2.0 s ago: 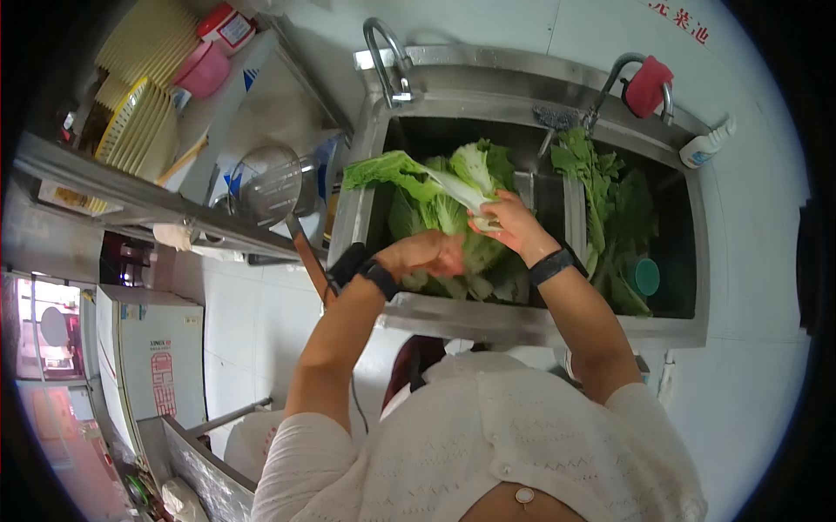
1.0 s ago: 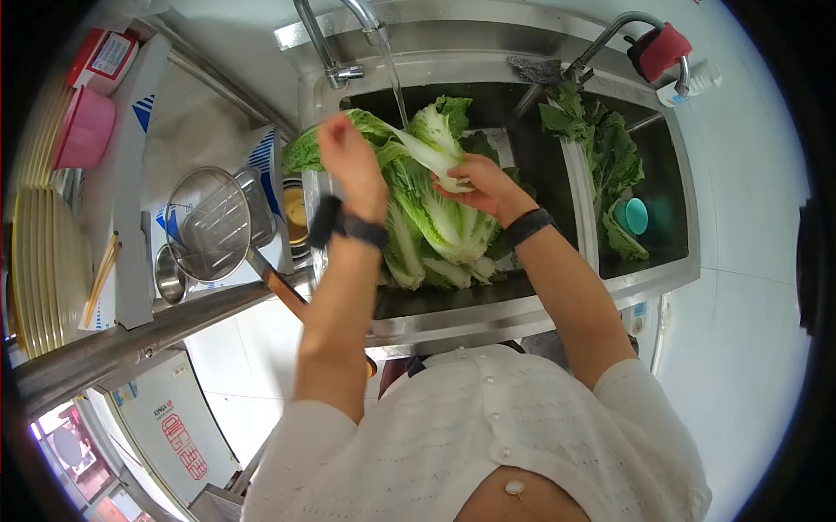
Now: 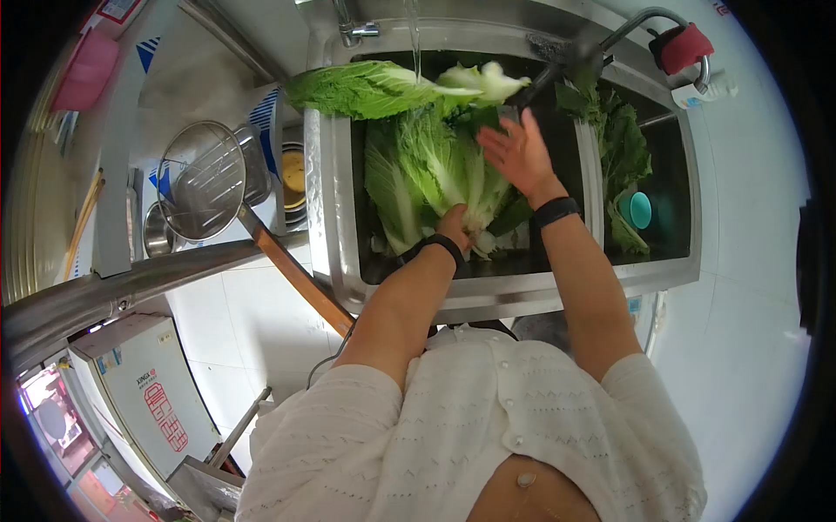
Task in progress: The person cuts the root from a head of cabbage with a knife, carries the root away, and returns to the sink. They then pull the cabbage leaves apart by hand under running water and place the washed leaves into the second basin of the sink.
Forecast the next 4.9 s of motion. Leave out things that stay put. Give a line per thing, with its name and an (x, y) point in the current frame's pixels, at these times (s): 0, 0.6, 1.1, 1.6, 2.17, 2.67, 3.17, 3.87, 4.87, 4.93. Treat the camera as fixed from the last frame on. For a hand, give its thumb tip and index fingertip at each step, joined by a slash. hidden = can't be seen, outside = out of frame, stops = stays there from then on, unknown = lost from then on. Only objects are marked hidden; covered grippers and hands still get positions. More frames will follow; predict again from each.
napa cabbage head: (447, 164) (452, 154) (505, 164) (518, 160) (520, 152) (519, 143) (492, 147) (503, 150) (519, 147) (520, 149)
cabbage leaf: hidden hidden hidden (487, 138) (439, 133) (426, 137) (424, 159) hidden hidden hidden
cabbage leaf: hidden hidden hidden hidden hidden hidden hidden (421, 156) (433, 177) (432, 177)
left hand: (463, 203)/(464, 210) (465, 190)/(458, 190) (465, 195)/(456, 192) (464, 175)/(453, 190) (474, 177)/(465, 172) (455, 168)/(452, 167) (433, 162)/(442, 159) (489, 183)/(479, 170) (459, 187)/(464, 177) (460, 190)/(466, 180)
right hand: (528, 111)/(496, 121) (472, 190)/(477, 197) (484, 189)/(493, 178) (525, 186)/(507, 174) (491, 190)/(511, 170) (519, 168)/(512, 163) (511, 170)/(499, 166) (516, 188)/(525, 169) (520, 178)/(528, 162) (521, 180)/(527, 164)

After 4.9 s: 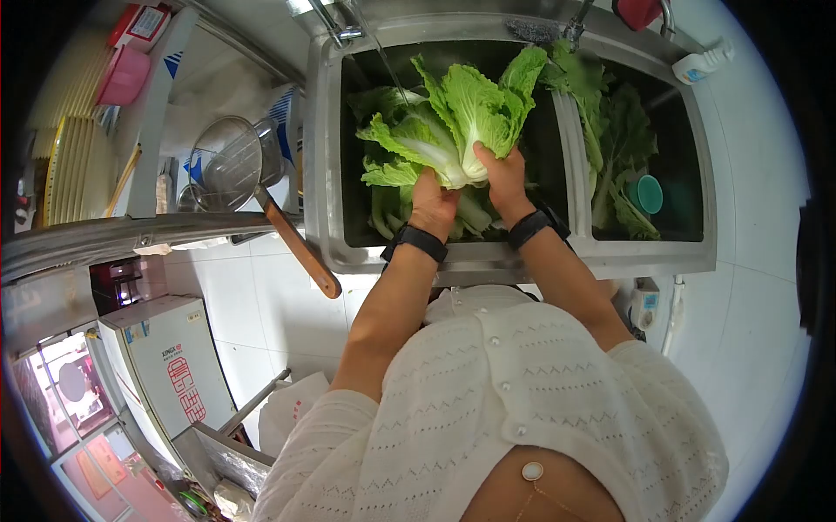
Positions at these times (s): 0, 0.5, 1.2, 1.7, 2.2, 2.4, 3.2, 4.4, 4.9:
napa cabbage head: (477, 117) (489, 120) (507, 111) (469, 110) (519, 106) (535, 108) (503, 160) (396, 223) (420, 195)
cabbage root stub: hidden hidden (496, 167) (476, 177) (491, 177) (492, 169) hidden hidden hidden
cabbage leaf: (405, 151) (419, 138) (419, 139) hidden hidden hidden hidden hidden hidden
cabbage leaf: hidden hidden hidden (419, 107) (406, 122) (404, 159) hidden hidden hidden
left hand: (430, 161)/(439, 153) (439, 155)/(443, 151) (428, 130)/(447, 152) (468, 143)/(471, 149) (456, 137)/(460, 145) (446, 138)/(464, 145) (489, 205)/(518, 174) (430, 237)/(402, 208) (444, 233)/(399, 195)
right hand: (477, 145)/(488, 132) (474, 151)/(482, 144) (505, 147)/(494, 141) (489, 151)/(482, 147) (496, 155)/(504, 140) (512, 147)/(515, 136) (521, 218)/(510, 181) (454, 212)/(464, 161) (457, 185)/(461, 130)

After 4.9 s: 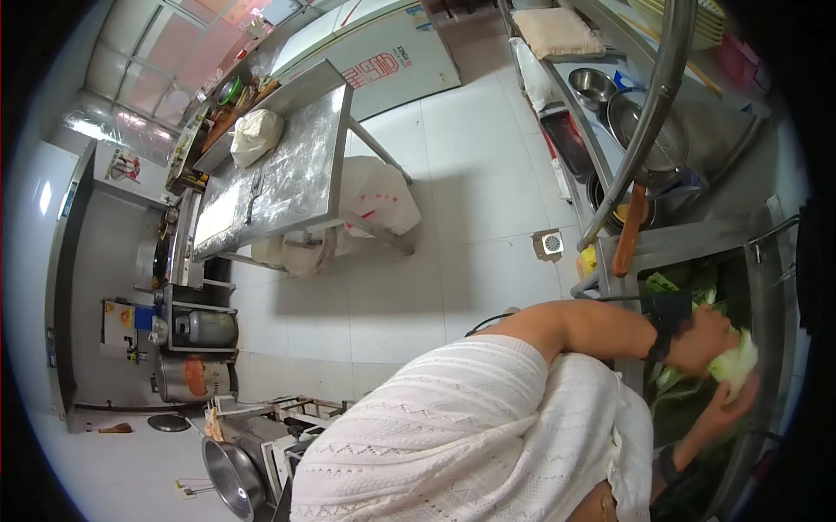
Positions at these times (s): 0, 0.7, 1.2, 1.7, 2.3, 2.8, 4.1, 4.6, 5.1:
napa cabbage head: (726, 355) (462, 188) (224, 275) (237, 354) (315, 428) (527, 431) (614, 459) stops
steel cleaver: (251, 206) (251, 206) (251, 206) (251, 206) (208, 260) (413, 514) (620, 515) stops
cabbage root stub: hidden (386, 155) (194, 291) (223, 391) (330, 465) (534, 473) (611, 497) stops
left hand: (703, 372)/(729, 343) (442, 194)/(460, 169) (214, 286)/(219, 273) (237, 358)/(233, 365) (308, 426)/(313, 443) (510, 445)/(542, 464) (607, 472)/(629, 471) stops
right hand: (733, 377)/(753, 374) (661, 281)/(668, 269) (265, 204)/(263, 203) (252, 207)/(250, 207) (227, 258)/(221, 252) (374, 457)/(374, 472) (565, 515)/(571, 519) stops

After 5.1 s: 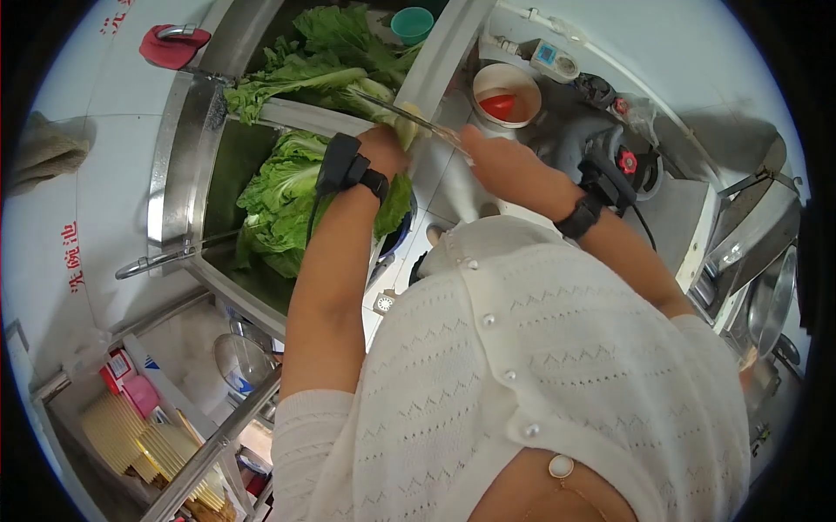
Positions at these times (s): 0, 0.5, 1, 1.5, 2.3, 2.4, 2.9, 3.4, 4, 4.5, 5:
napa cabbage head: (395, 183) (389, 188) (386, 197) (389, 195) (381, 188) (379, 189) (384, 222) (291, 223) (287, 216) stops
steel cleaver: (398, 114) (393, 118) (361, 128) (364, 130) (377, 135) (378, 135) (360, 142) (338, 122) (576, 94) (563, 111) (495, 137)
cabbage root stub: (410, 114) (412, 126) (389, 131) (388, 129) hidden hidden hidden (384, 172) (388, 156) (425, 249) hidden
left hand: (405, 160)/(387, 145) (402, 174)/(385, 160) (388, 180)/(369, 165) (383, 181)/(369, 171) (374, 186)/(357, 169) (372, 186)/(356, 168) (377, 226)/(364, 193) (296, 220)/(255, 195) (397, 160)/(394, 146) (422, 239)/(430, 238) (419, 274)/(409, 266)
right hand: (473, 159)/(473, 146) (466, 164)/(464, 150) (431, 165)/(428, 145) (431, 174)/(433, 158) (434, 177)/(439, 156) (436, 180)/(442, 161) (419, 181)/(423, 162) (399, 174)/(408, 167) (572, 178)/(575, 173) (575, 183)/(578, 181) (540, 208)/(541, 200)

